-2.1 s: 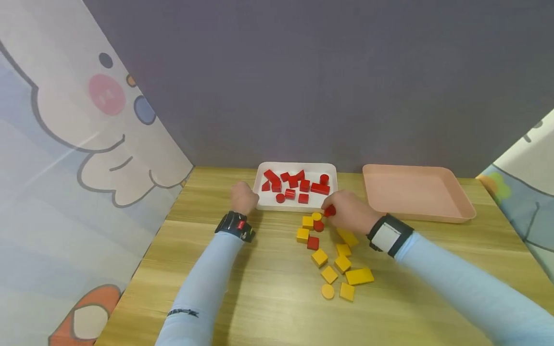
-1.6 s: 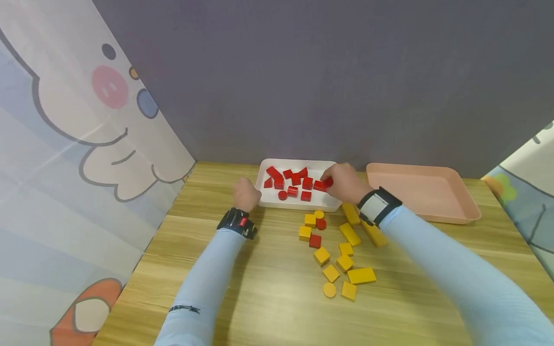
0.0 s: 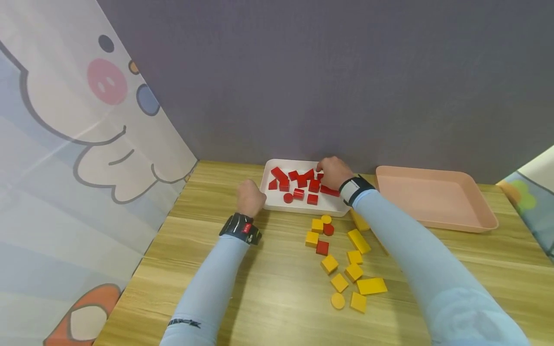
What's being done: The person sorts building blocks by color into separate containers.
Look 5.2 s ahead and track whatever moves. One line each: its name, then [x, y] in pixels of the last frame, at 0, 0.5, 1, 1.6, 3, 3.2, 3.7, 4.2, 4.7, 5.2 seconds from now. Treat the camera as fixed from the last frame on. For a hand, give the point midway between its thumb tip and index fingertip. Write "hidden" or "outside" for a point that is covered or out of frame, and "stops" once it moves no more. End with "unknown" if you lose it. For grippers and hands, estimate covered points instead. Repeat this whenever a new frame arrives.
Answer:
red cube block: [322, 248] [322, 248] [322, 248] [321, 246] [327, 230] [330, 209] [327, 192] [324, 192] [324, 192] [325, 197]
right hand: [320, 176] [329, 182] [329, 233] [321, 249] [324, 238] [327, 215] [326, 195] [325, 196] [325, 197] [331, 195]

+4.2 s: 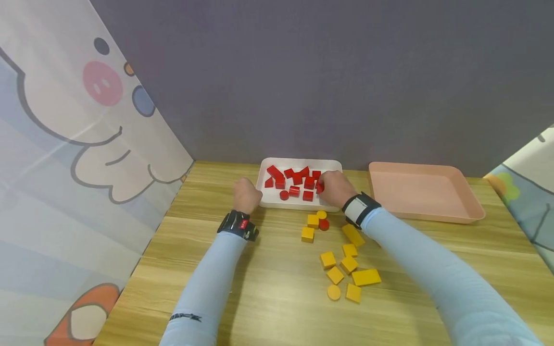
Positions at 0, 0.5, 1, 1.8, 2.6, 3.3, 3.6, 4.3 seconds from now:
red cylinder block: [324, 225] [324, 225] [324, 225] [324, 225] [323, 222] [328, 223] [330, 225] [326, 187]
right hand: [320, 193] [321, 193] [326, 192] [326, 227] [320, 221] [326, 226] [328, 231] [324, 192]

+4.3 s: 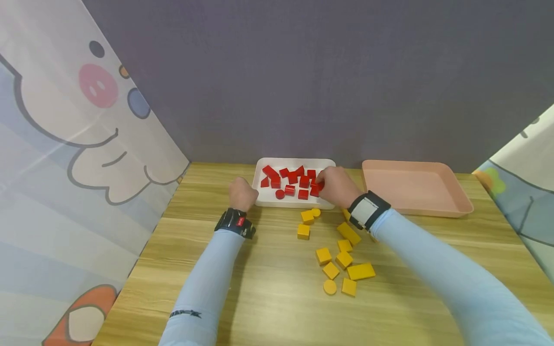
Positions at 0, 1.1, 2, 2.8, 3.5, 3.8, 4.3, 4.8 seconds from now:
red cylinder block: [320, 185] [321, 192] [322, 197] stops
left hand: [250, 194] [250, 195] [250, 194] [248, 196] [304, 197] [319, 213] [314, 217] [303, 228]
right hand: [319, 190] [320, 197] [322, 197] [347, 201] [392, 212] [396, 228] [462, 199] [483, 197]

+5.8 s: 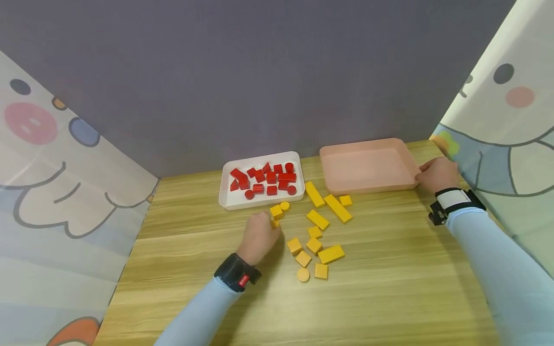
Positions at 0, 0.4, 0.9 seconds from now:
yellow cube block: [274, 223] [269, 215] [307, 166]
left hand: [275, 232] [270, 222] [311, 168]

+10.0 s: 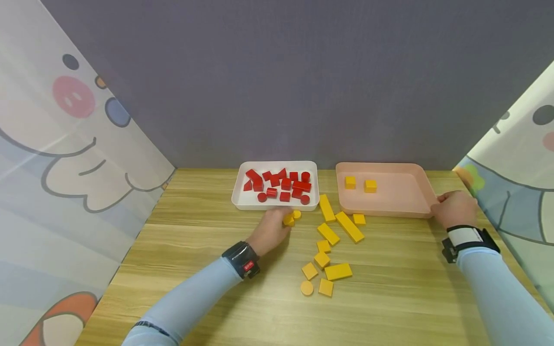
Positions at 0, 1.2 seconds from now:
yellow cube block: [288, 219] [334, 177]
left hand: [291, 222] [340, 178]

